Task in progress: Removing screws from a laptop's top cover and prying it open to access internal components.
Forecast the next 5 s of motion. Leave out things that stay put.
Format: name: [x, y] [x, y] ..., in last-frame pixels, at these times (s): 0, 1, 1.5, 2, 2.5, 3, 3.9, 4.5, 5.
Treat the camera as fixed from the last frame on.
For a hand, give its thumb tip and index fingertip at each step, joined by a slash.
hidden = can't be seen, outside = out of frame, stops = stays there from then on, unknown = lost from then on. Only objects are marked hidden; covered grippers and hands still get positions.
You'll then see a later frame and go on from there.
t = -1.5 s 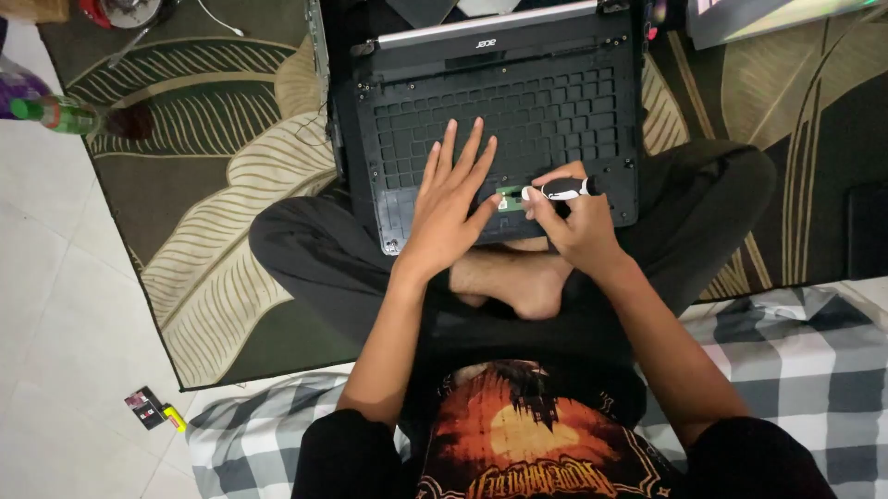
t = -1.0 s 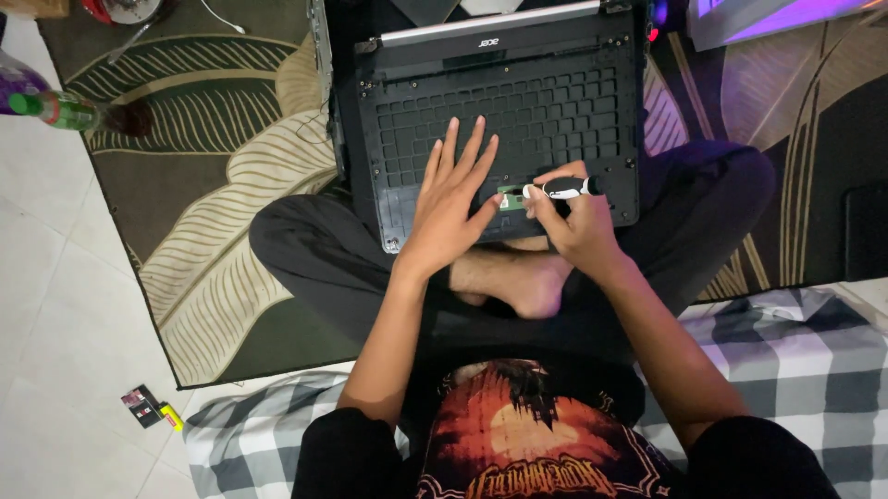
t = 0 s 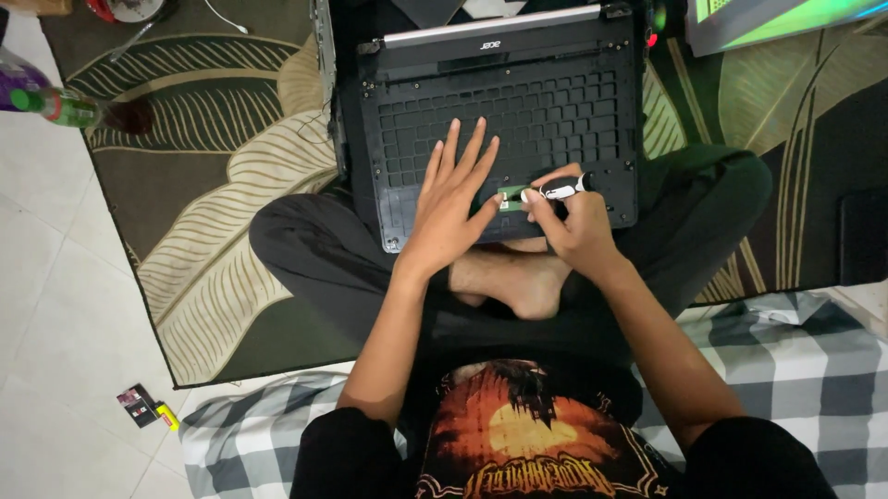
black and white screwdriver: [559, 189] [569, 187] [571, 187] [581, 153] [556, 138] [589, 222] [551, 269] [559, 284] [563, 283]
left hand: [504, 196]/[501, 139] [503, 199]/[503, 138] [513, 205]/[501, 140] [529, 220]/[502, 137] [532, 245]/[524, 161] [532, 251]/[532, 189] [533, 251]/[532, 200] [537, 207]/[531, 194] [546, 209]/[529, 207]
right hand: [527, 195]/[527, 204] [547, 188]/[551, 185] [554, 182]/[553, 184] [556, 169]/[565, 173] [532, 163]/[572, 91] [559, 225]/[585, 205] [539, 265]/[539, 260] [546, 282]/[545, 277] [549, 283]/[552, 277]

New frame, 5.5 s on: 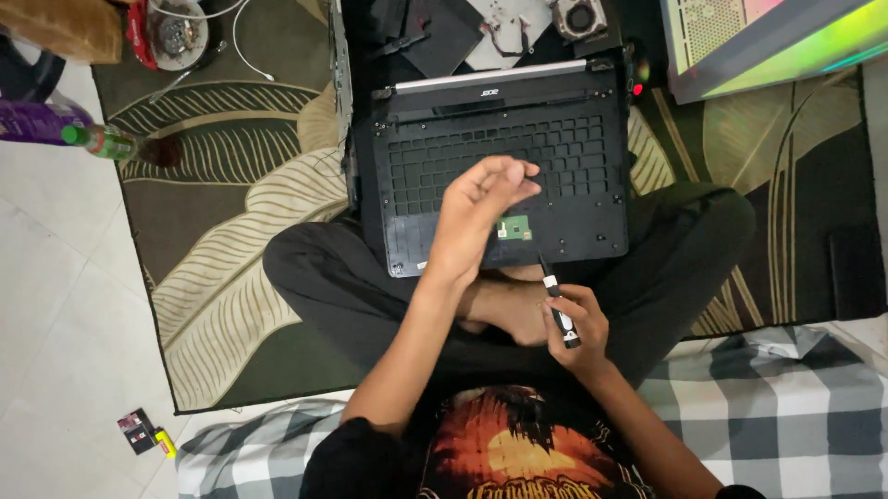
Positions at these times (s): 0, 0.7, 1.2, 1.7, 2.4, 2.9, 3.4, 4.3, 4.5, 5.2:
black and white screwdriver: [559, 306] [560, 307] [560, 306] [561, 307] [593, 283] [607, 241] [581, 236] [594, 253] [597, 249] [593, 238]
left hand: [516, 174]/[522, 166] [529, 176]/[524, 163] [535, 179]/[537, 150] [471, 165]/[483, 138] [430, 188]/[432, 185] [378, 217]/[383, 213] [441, 232]/[431, 226] [532, 226]/[527, 223] [528, 226]/[526, 223] [530, 241]/[526, 227]
right hand: [545, 304]/[546, 299] [545, 306]/[548, 299] [547, 306]/[549, 299] [546, 302]/[549, 297] [575, 274]/[588, 273] [591, 236]/[603, 229] [567, 226]/[571, 219] [574, 248]/[583, 235] [572, 248]/[582, 232] [575, 234]/[577, 228]

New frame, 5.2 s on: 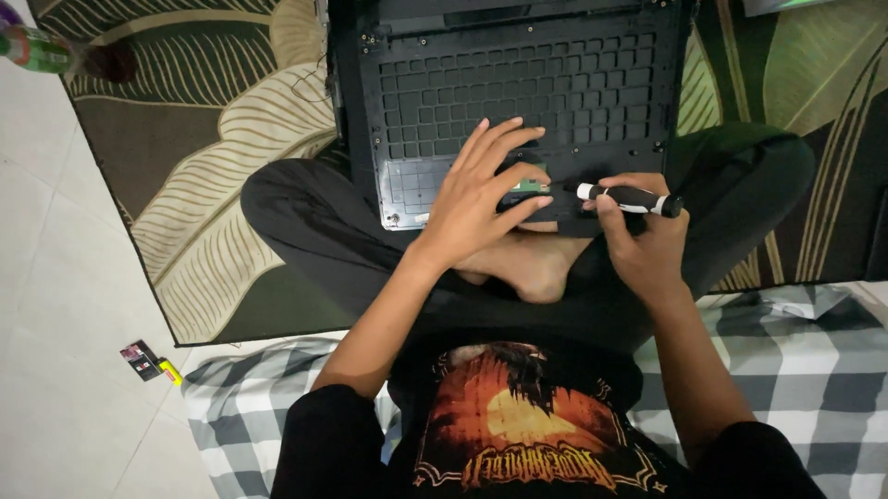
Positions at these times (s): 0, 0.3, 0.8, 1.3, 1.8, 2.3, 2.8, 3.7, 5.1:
black and white screwdriver: [626, 198] [626, 199] [619, 197] [618, 199] [619, 201] [625, 198] [604, 125] [586, 127] [592, 122]
left hand: [550, 198]/[547, 181] [549, 196]/[546, 183] [541, 192]/[544, 180] [536, 188]/[544, 181] [532, 187]/[543, 186] [533, 187]/[543, 183] [535, 197]/[534, 182] stops
right hand: [605, 192]/[608, 184] [606, 194]/[609, 185] [596, 192]/[603, 185] [600, 191]/[602, 183] [600, 194]/[602, 186] [606, 191]/[608, 185] [583, 138]/[643, 76] [563, 138]/[611, 84] [573, 129]/[624, 79]

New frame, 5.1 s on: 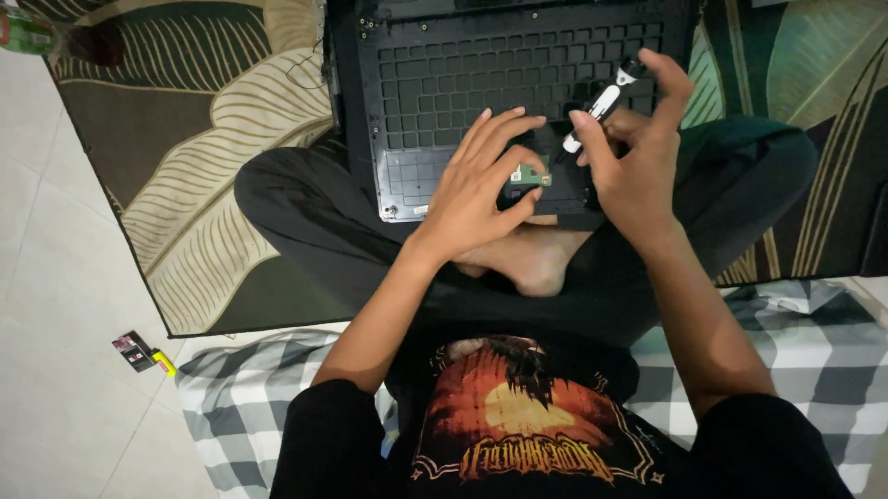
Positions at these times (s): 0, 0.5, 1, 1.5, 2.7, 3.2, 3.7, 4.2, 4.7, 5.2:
black and white screwdriver: [599, 108] [681, 152] [728, 193] [689, 206] [820, 272] [698, 340] [753, 318] [706, 236] [718, 244] [704, 239]
black laptop top cover with keyboard grid: [516, 100] [516, 100] [516, 100] [524, 113] [715, 125] [848, 68] [612, 26] [540, 119] [548, 120] [541, 111]
left hand: [537, 188]/[538, 176] [545, 180]/[539, 178] [442, 168]/[439, 170] [393, 210]/[394, 219] [414, 226]/[362, 175] [610, 210]/[651, 161] [545, 196]/[556, 104] [418, 198]/[457, 150] [436, 207]/[466, 145] [484, 201]/[457, 129]
right hand: [579, 116]/[635, 63] [670, 154]/[745, 122] [742, 194]/[734, 171] [659, 192]/[665, 190] [784, 248]/[789, 259] [665, 283]/[702, 320] [733, 264]/[740, 250] [673, 215]/[685, 197] [687, 215]/[682, 206] [670, 214]/[667, 203]

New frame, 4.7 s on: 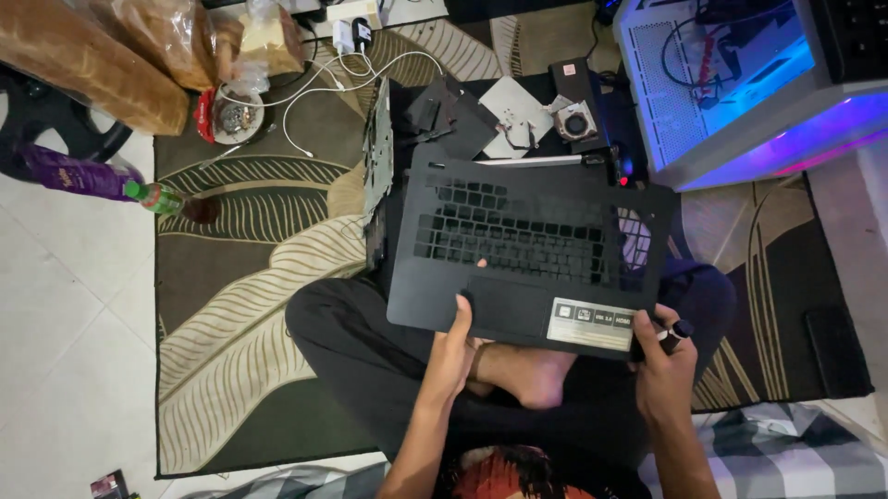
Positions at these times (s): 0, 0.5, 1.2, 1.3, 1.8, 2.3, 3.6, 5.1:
black and white screwdriver: [667, 335] [656, 332] [668, 326] [668, 325] [667, 325] [664, 325] [648, 330] [657, 325]
black laptop top cover with keyboard grid: [531, 249] [526, 244] [541, 222] [541, 222] [546, 217] [543, 214] stops
left hand: [461, 297]/[478, 263] [493, 296]/[472, 254] [530, 290]/[496, 238] [536, 294]/[494, 233] [513, 269]/[498, 242] [486, 265]/[503, 259] [521, 266]/[490, 240] [512, 282]/[497, 248]
right hand: [640, 315]/[636, 310] [627, 314]/[624, 308] [642, 299]/[643, 298] [644, 300]/[648, 299] [645, 295]/[644, 294] [646, 299]/[637, 297] [626, 314]/[632, 310] [639, 305]/[638, 304]

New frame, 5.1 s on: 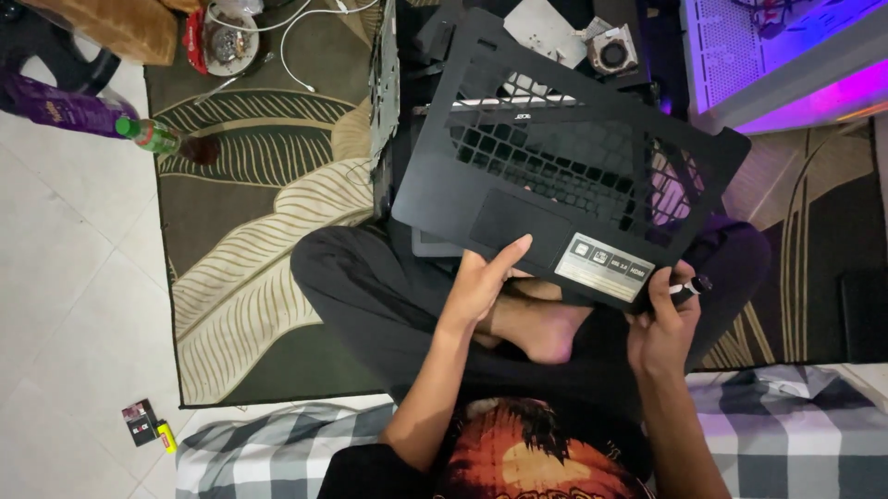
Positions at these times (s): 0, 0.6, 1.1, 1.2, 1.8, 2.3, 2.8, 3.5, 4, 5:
black laptop top cover with keyboard grid: [562, 166] [573, 166] [573, 165] [574, 165] [589, 171] [593, 165] [591, 160] [591, 159] [597, 163] [586, 166]
left hand: [529, 239]/[514, 200] [497, 238]/[501, 222] [492, 232]/[495, 217] [490, 230]/[493, 215] [480, 226]/[491, 238] [486, 226]/[494, 229] [485, 226]/[485, 208] [487, 228]/[490, 237] [483, 224]/[490, 248] [501, 230]/[491, 205]
right hand: [666, 268]/[665, 266] [680, 265]/[673, 264] [680, 269]/[670, 268] [680, 267]/[672, 266] [682, 265]/[681, 267] [692, 258]/[684, 259] stops

